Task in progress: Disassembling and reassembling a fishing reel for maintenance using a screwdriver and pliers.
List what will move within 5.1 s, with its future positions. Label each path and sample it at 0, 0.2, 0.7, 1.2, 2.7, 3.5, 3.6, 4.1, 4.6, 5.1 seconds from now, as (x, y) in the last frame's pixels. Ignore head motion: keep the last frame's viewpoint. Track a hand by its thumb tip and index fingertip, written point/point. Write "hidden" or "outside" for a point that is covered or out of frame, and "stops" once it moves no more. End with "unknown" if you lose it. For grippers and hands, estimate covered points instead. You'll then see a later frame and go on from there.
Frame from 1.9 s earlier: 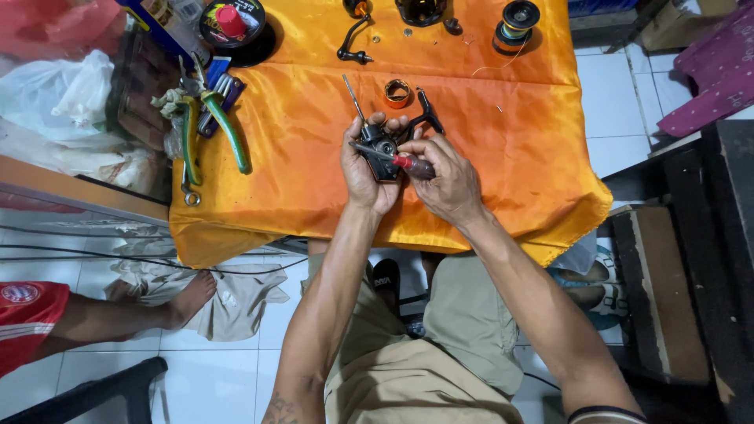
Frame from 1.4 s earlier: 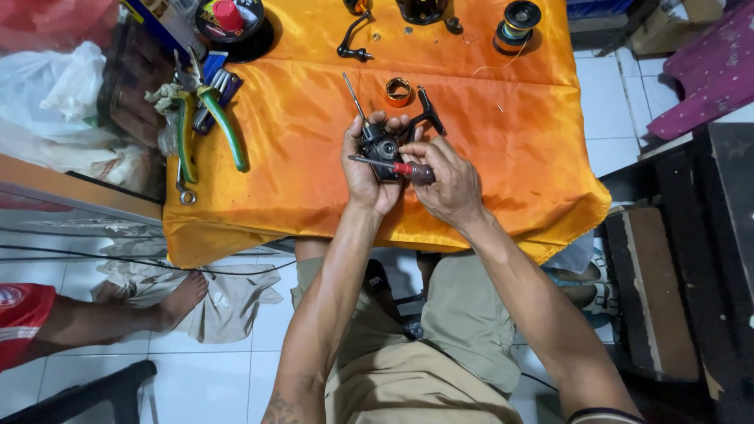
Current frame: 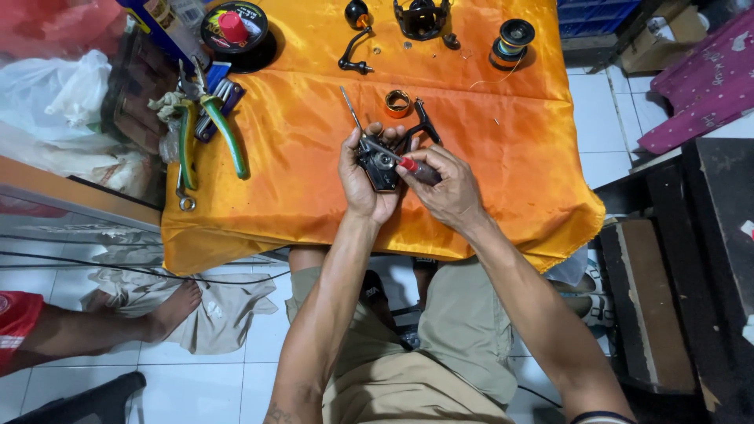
black fishing reel body: (378, 166) (378, 165) (381, 162) (380, 163) (383, 170) (383, 170) (382, 170) (383, 171) (379, 168) (334, 117)
red-handled screwdriver: (408, 164) (405, 165) (468, 125) (537, 88) (457, 198) (457, 197) (457, 197) (456, 198) (451, 188) (405, 141)
left hand: (356, 131)/(378, 125) (357, 131)/(378, 125) (358, 128)/(378, 125) (358, 130)/(376, 130) (364, 136)/(381, 138) (364, 136)/(382, 138) (364, 136)/(381, 139) (365, 135)/(383, 139) (360, 131)/(381, 134) (307, 82)/(337, 87)
right hand: (399, 168)/(402, 158) (402, 169)/(405, 159) (476, 150)/(473, 133) (521, 116)/(528, 110) (466, 215)/(469, 188) (466, 210)/(470, 183) (466, 210)/(470, 183) (463, 214)/(467, 186) (456, 198)/(480, 180) (412, 162)/(435, 127)

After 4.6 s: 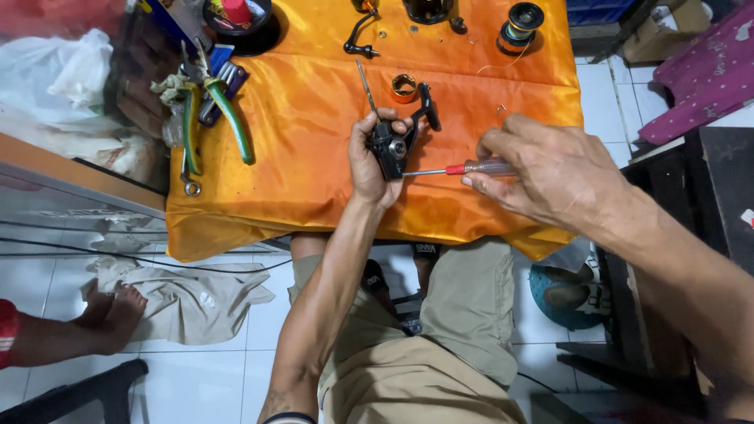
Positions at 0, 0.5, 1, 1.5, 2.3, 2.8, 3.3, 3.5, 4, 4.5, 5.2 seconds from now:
black fishing reel body: (389, 150) (343, 96) (337, 98) (330, 96) stops
red-handled screwdriver: (462, 170) (415, 122) (404, 128) (411, 139) (404, 145) (399, 150) (399, 150) (399, 150) (399, 150) (399, 150) (405, 151)
left hand: (370, 111)/(391, 115) (316, 59)/(347, 64) (303, 64)/(341, 69) (279, 69)/(325, 67) (283, 69)/(324, 67) (288, 67)/(326, 67) (282, 69)/(323, 69) (284, 70)/(325, 69) (291, 67)/(329, 68) stops
right hand: (469, 179)/(493, 160) (423, 143)/(447, 107) (409, 141)/(436, 126) (413, 154)/(426, 136) (354, 119)/(358, 92) (359, 112)/(365, 82) (366, 98)/(371, 82) (366, 102)/(369, 83) (358, 119)/(363, 85) (361, 117)/(362, 82) (413, 156)/(423, 147)

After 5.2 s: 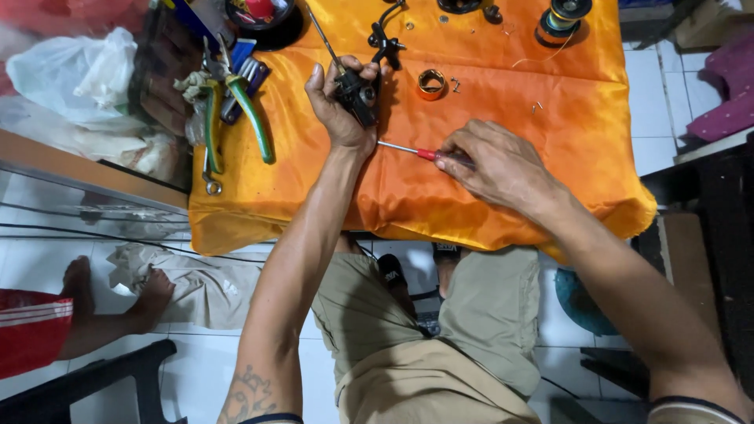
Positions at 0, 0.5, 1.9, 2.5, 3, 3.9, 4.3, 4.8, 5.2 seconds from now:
black fishing reel body: (356, 98) (358, 96) (374, 100) stops
red-handled screwdriver: (432, 155) (439, 168) (444, 138) (442, 135) stops
left hand: (318, 68)/(357, 70) (340, 71)/(361, 70) (361, 79)/(380, 76) stops
right hand: (440, 162)/(451, 151) (444, 180)/(451, 167) (451, 149)/(475, 140) (445, 151)/(471, 132) (448, 147)/(476, 135) (444, 154)/(469, 130) (445, 152)/(471, 128) (447, 145)/(470, 132) (449, 138)/(479, 139)

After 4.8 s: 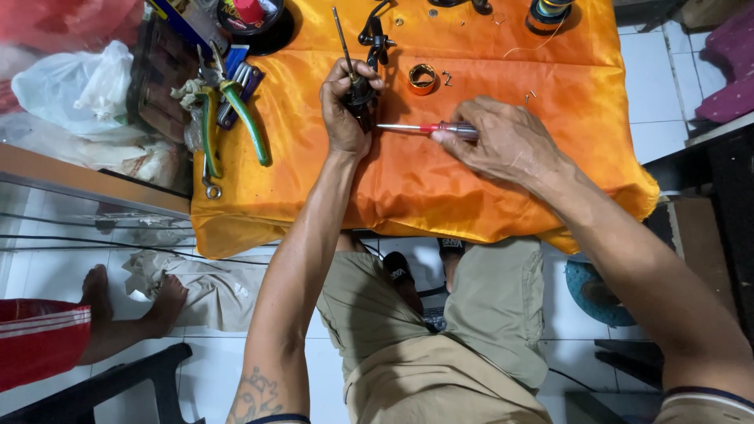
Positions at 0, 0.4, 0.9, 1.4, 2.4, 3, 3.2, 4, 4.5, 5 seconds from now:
black fishing reel body: (360, 100) (360, 101) (360, 99) (359, 99) (344, 99) (346, 100) (348, 99) stops
red-handled screwdriver: (432, 130) (432, 129) (433, 134) (433, 130) (444, 129) (452, 131) stops
left hand: (346, 81)/(364, 77) (347, 81)/(365, 77) (345, 81)/(365, 76) (345, 81)/(364, 76) (316, 78)/(340, 72) (319, 78)/(343, 71) (320, 77)/(345, 70) (322, 76)/(347, 70) (325, 76)/(350, 70) (331, 74)/(354, 70)
right hand: (438, 141)/(461, 127) (440, 134)/(471, 135) (437, 149)/(465, 125) (435, 147)/(461, 120) (441, 143)/(458, 122) (374, 122)/(386, 100) (375, 120)/(388, 98) (373, 126)/(388, 94) (375, 124)/(381, 85) (383, 125)/(372, 74)

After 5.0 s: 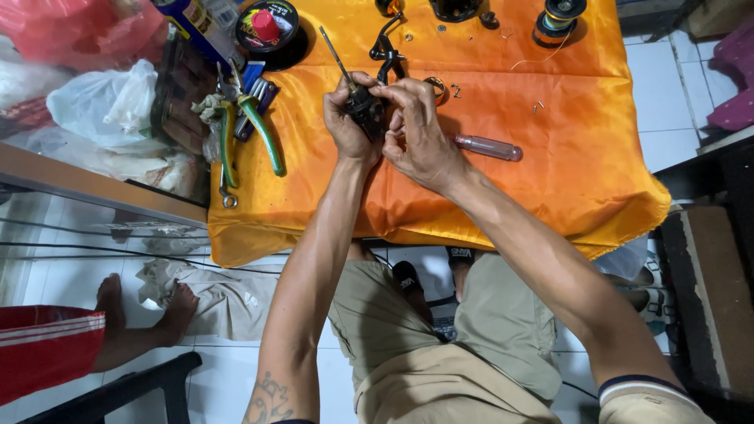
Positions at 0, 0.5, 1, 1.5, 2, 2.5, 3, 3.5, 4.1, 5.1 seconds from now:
right hand: (393, 136)/(384, 88) (390, 135)/(372, 107) (394, 133)/(373, 105) (391, 135)/(372, 109) (390, 132)/(389, 85) (399, 131)/(403, 76) (387, 140)/(402, 78) (393, 140)/(387, 93) (391, 136)/(382, 104) (392, 143)/(387, 127)

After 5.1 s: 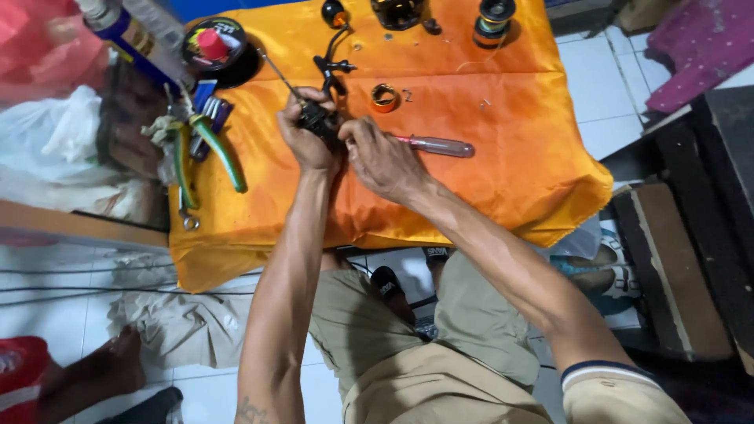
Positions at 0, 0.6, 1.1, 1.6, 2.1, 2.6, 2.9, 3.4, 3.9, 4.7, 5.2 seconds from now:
orange metal ring: (384, 98) (384, 98) (384, 98) (384, 98) (384, 98) (384, 98) (384, 98) (384, 98) (384, 98) (386, 95) (382, 63)
left hand: (294, 104)/(317, 94) (298, 104)/(322, 95) (307, 104)/(331, 98) (311, 105)/(334, 100) (311, 106)/(335, 100) (314, 106)/(337, 100) (313, 107)/(336, 100) (294, 103)/(317, 98) stops
right hand: (351, 151)/(344, 136) (346, 148)/(345, 139) (348, 150)/(360, 150) (349, 150)/(362, 148) (347, 152)/(361, 153) (345, 149)/(361, 149) (347, 149)/(362, 145) (491, 94)/(492, 95) (510, 97)/(498, 98) (380, 117)/(375, 68) (373, 77)/(372, 50)

